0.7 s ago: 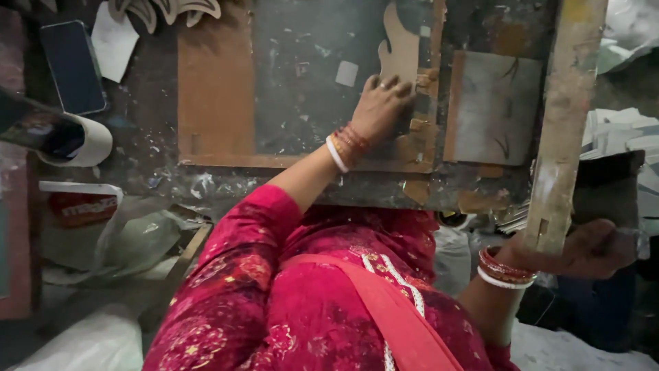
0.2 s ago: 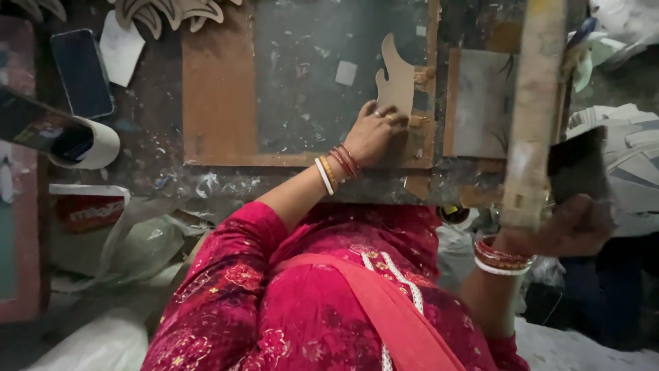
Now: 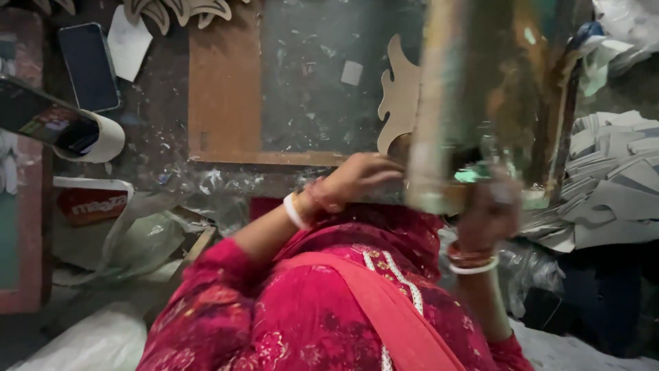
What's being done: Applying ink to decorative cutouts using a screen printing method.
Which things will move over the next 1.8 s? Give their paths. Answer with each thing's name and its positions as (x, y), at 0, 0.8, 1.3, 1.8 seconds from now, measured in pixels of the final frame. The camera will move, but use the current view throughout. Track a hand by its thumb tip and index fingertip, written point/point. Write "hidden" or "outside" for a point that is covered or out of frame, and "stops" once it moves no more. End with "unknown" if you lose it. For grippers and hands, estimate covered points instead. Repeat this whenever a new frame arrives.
wooden screen printing frame: (494, 95) (459, 100) (529, 90) (554, 61)
flat ink-covered squeegee: (496, 167) (393, 159) (550, 173) (576, 174)
left hand: (394, 176)/(398, 172) (342, 201)/(331, 189) (379, 145)/(378, 111) (321, 18)/(323, 12)
right hand: (490, 179)/(494, 171) (397, 177)/(382, 160) (552, 197)/(563, 196) (583, 200)/(578, 207)

